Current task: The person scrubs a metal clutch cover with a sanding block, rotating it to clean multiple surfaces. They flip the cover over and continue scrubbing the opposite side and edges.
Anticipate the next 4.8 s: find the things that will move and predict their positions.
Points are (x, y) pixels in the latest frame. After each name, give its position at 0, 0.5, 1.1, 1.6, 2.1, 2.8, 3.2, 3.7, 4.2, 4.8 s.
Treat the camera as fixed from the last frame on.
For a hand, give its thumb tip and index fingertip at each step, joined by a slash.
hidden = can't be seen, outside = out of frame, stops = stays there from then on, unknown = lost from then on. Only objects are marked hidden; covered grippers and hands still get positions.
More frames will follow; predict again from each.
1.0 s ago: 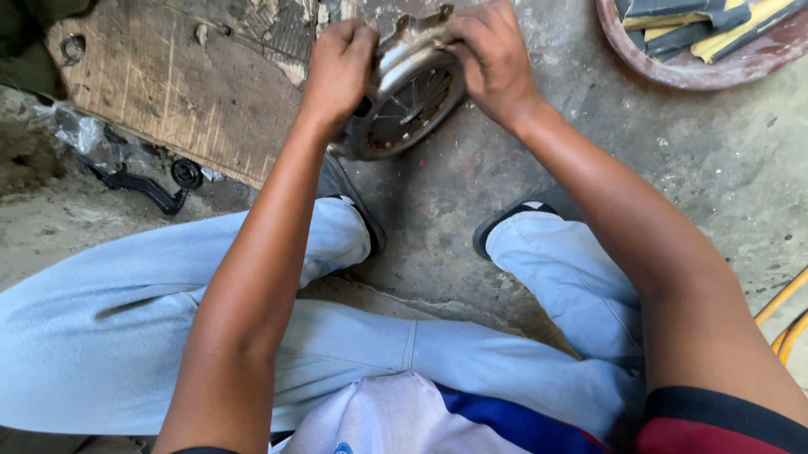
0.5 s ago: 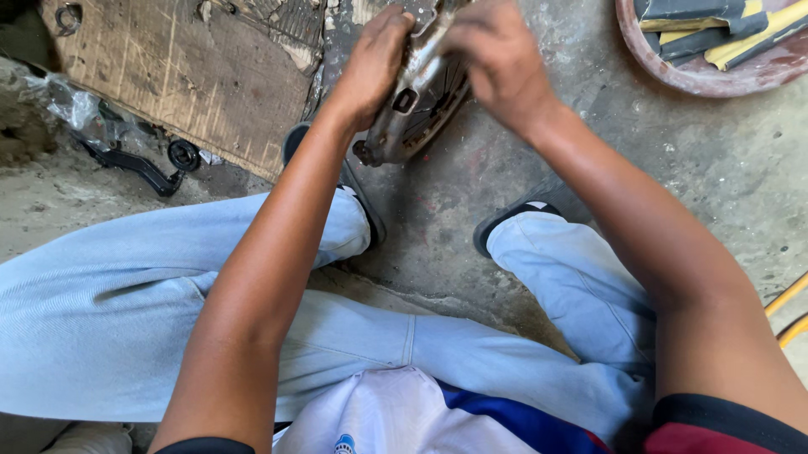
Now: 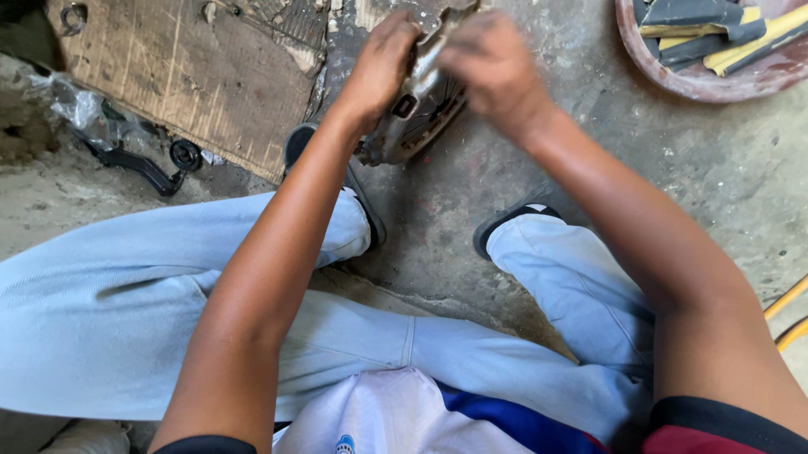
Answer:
round metal clutch cover: (417, 96) (412, 98) (418, 98) (431, 93) (440, 79) (435, 95) (429, 89) (464, 76) (456, 77) (472, 76)
left hand: (414, 21)/(420, 26) (412, 18)/(421, 35) (421, 16)/(427, 34) (418, 38)/(420, 54) (453, 47)/(430, 32) (451, 22)/outside outside outside outside (463, 3)/outside
right hand: (458, 54)/(440, 58) (450, 71)/(433, 66) (475, 74)/(449, 70) (504, 68)/(490, 67) outside (461, 14)/outside (438, 41)/(453, 28) outside outside outside

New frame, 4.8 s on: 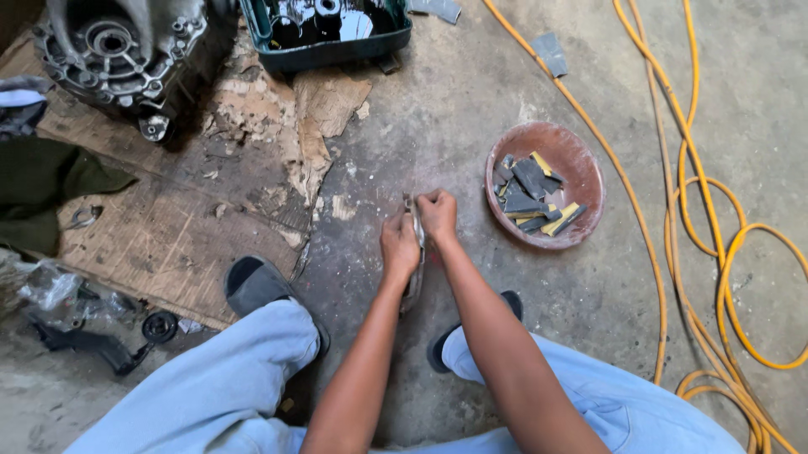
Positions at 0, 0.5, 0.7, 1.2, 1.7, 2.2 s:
round metal clutch cover: (417, 250) (415, 254) (419, 254) (400, 251) (393, 255) (412, 251)
small gray sandpaper piece: hidden hidden hidden (407, 235) (399, 231) (420, 226)
left hand: (408, 211)/(408, 200) (410, 212)/(416, 210) (412, 220)/(413, 206) (386, 201)/(397, 204) (376, 203)/(390, 199) (406, 207)/(416, 197)
right hand: (415, 184)/(417, 190) (422, 206)/(427, 214) (421, 195)/(423, 207) (403, 228)/(408, 233) (398, 229)/(401, 228) (421, 217)/(426, 220)

